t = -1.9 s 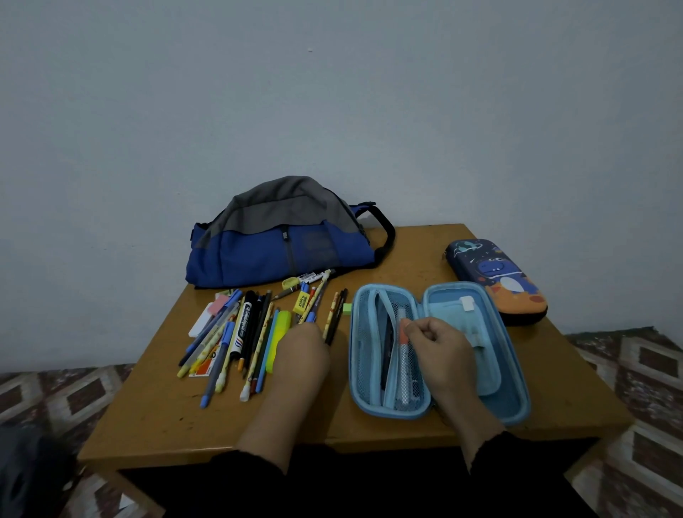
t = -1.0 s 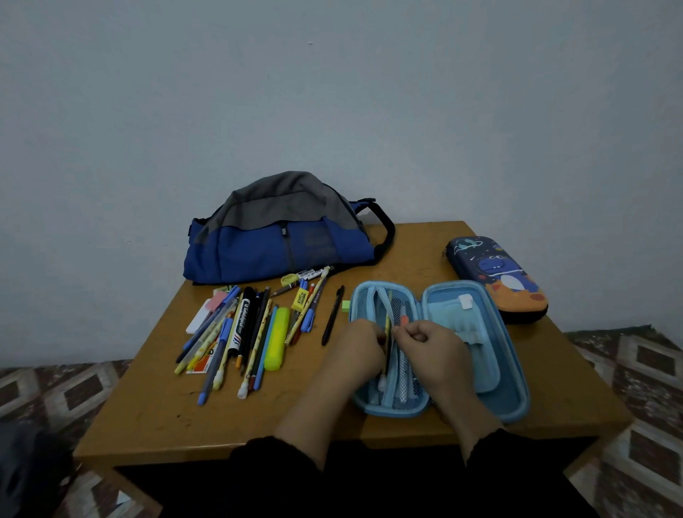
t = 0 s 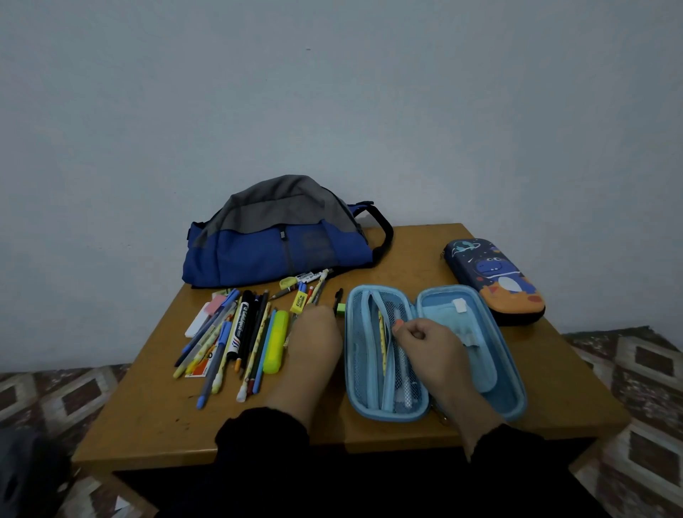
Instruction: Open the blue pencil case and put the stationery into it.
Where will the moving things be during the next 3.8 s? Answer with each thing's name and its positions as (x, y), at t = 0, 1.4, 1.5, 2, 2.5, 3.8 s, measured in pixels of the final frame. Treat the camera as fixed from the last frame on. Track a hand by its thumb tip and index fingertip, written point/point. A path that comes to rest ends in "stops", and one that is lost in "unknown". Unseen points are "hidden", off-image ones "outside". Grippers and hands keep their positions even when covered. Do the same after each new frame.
black pen: (337, 300) (464, 308) (465, 311) (468, 325) (471, 350) (471, 343)
left hand: (327, 321)/(327, 320) (475, 326)/(461, 324) (476, 329)/(459, 325) (473, 308)/(462, 287) (470, 309)/(464, 299) (331, 287)/(337, 282)
right hand: (395, 319)/(397, 343) (493, 335)/(485, 323) (493, 335)/(485, 323) (494, 334)/(485, 323) stops

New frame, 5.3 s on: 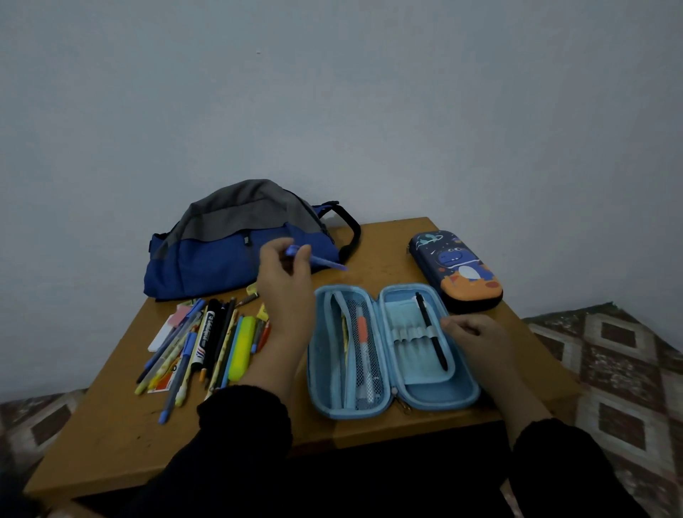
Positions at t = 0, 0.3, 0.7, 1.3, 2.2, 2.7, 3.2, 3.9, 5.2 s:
translucent blue pen: (316, 260) (391, 287) (402, 289) (424, 336) stops
white and grey pen: (248, 299) (248, 299) (248, 299) (248, 299) (248, 299) (275, 277) (280, 277) (389, 286) (402, 299)
left hand: (301, 246)/(294, 241) (368, 243)/(376, 238) (381, 249)/(387, 243) (413, 290)/(415, 295) (339, 270)/(347, 262) (244, 292)/(256, 287) (260, 283)/(260, 290) (394, 296)/(368, 246) (406, 303)/(385, 270)
right hand: (442, 318)/(438, 328) (439, 323)/(435, 330) (438, 322)/(437, 326) (439, 322)/(437, 329) (432, 320)/(427, 320) (419, 314)/(414, 320) (419, 316)/(416, 318) (428, 319)/(423, 306) (425, 323)/(419, 310)

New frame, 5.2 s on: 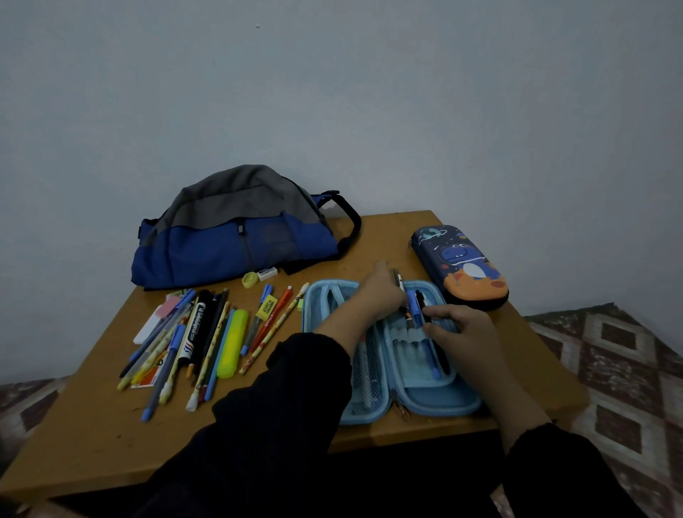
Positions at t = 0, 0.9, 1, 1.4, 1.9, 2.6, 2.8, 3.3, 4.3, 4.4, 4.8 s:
white and grey pen: (404, 299) (411, 333) (411, 332) (415, 340) (413, 341) (413, 340) (416, 345) stops
red-orange pen: (271, 318) (271, 318) (271, 318) (271, 318) (271, 318) (271, 318) (271, 318) (285, 295) (385, 281) (389, 285) (401, 315)
left hand: (406, 301)/(386, 265) (413, 329)/(406, 300) (414, 324)/(406, 300) (414, 307)/(403, 300) (412, 303)/(414, 285) (406, 298)/(405, 282) (353, 276)/(358, 266) (274, 289)/(276, 305) (370, 262)/(369, 238) (375, 262)/(373, 240) (396, 293)/(396, 278)
right hand: (426, 323)/(421, 309) (425, 325)/(420, 309) (424, 325)/(419, 311) (419, 321)/(416, 310) (429, 322)/(424, 303) (430, 317)/(424, 305) (427, 318)/(419, 306) (399, 330)/(395, 326) (416, 324)/(414, 294) stops

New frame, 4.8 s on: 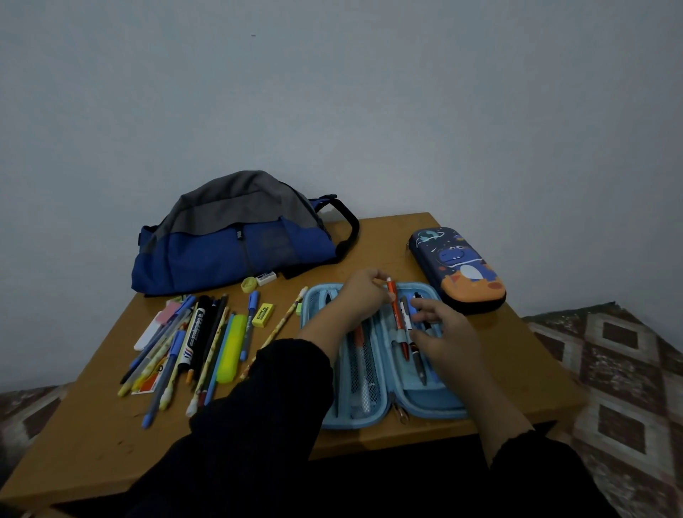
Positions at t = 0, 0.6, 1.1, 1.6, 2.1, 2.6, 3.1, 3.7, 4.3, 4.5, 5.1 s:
red-orange pen: (398, 318) (401, 344) (390, 341) stops
grey pen with blue cap: (249, 325) (249, 325) (249, 325) (250, 297) (298, 249) (372, 285) (384, 303) (395, 343) (383, 311) stops
yellow pencil with white cap: (274, 331) (274, 331) (274, 331) (274, 331) (274, 331) (274, 331) (274, 331) (274, 331) (281, 312) (282, 308) (266, 331)
left hand: (393, 296)/(393, 281) (395, 306)/(394, 294) (317, 272)/(321, 262) (255, 293)/(244, 310) (299, 226)/(291, 230) (369, 260)/(355, 242) (385, 279)/(377, 272) (386, 298)/(385, 296) (288, 278)/(293, 265) (273, 308)/(277, 311) (288, 313)/(291, 316)
right hand: (412, 328)/(409, 300) (413, 328)/(407, 301) (403, 331)/(396, 317) (402, 332)/(394, 323) (403, 332)/(392, 323) (400, 338)/(395, 300) (404, 337)/(398, 303) (402, 337)/(396, 303) (398, 328)/(394, 314) (360, 320)/(373, 339) (351, 337)/(366, 359)

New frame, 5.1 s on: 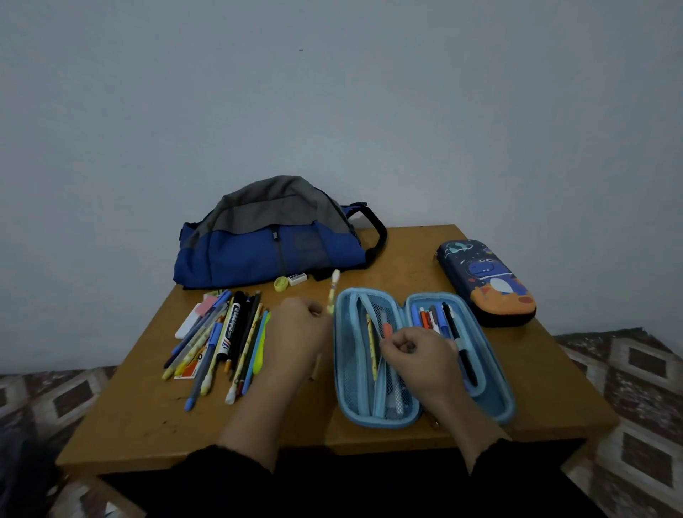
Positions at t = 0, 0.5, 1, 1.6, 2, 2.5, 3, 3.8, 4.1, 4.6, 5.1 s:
yellow pencil with white cap: (326, 324) (370, 355) (370, 358) (370, 360) (371, 361) (366, 355) (367, 355) stops
small green sharpener: (330, 310) (330, 310) (330, 310) (330, 310) (330, 310) (330, 310) (330, 310) (330, 310) (342, 311) (366, 312) (362, 315)
left hand: (325, 313)/(328, 316) (368, 330)/(369, 329) (376, 350)/(378, 344) (361, 346)/(360, 340) (353, 352)/(354, 351) (364, 345)/(360, 353) (357, 343)/(356, 346) (342, 317)/(341, 295) (336, 318)/(346, 310) (367, 305)/(361, 308) (358, 316)/(359, 305)

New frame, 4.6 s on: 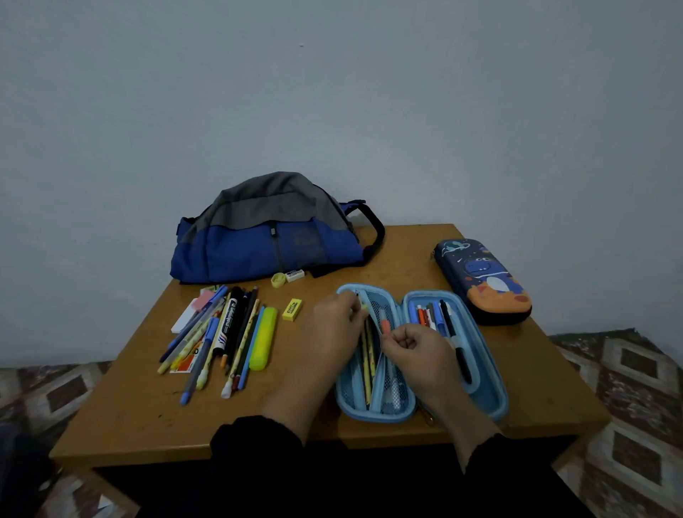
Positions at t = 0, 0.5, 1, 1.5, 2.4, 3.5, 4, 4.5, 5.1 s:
small green sharpener: (363, 309) (359, 311) (358, 306) (377, 298) stops
yellow eraser: (292, 310) (292, 310) (292, 310) (292, 310) hidden (363, 315) (361, 317) (364, 323) hidden
left hand: (364, 302)/(357, 304) (354, 313)/(356, 302) (350, 306)/(350, 304) (348, 295)/(350, 301) (291, 286)/(288, 290) (361, 316)/(364, 317) (365, 310)/(368, 298) (361, 316)/(363, 308) (356, 314)/(366, 315)

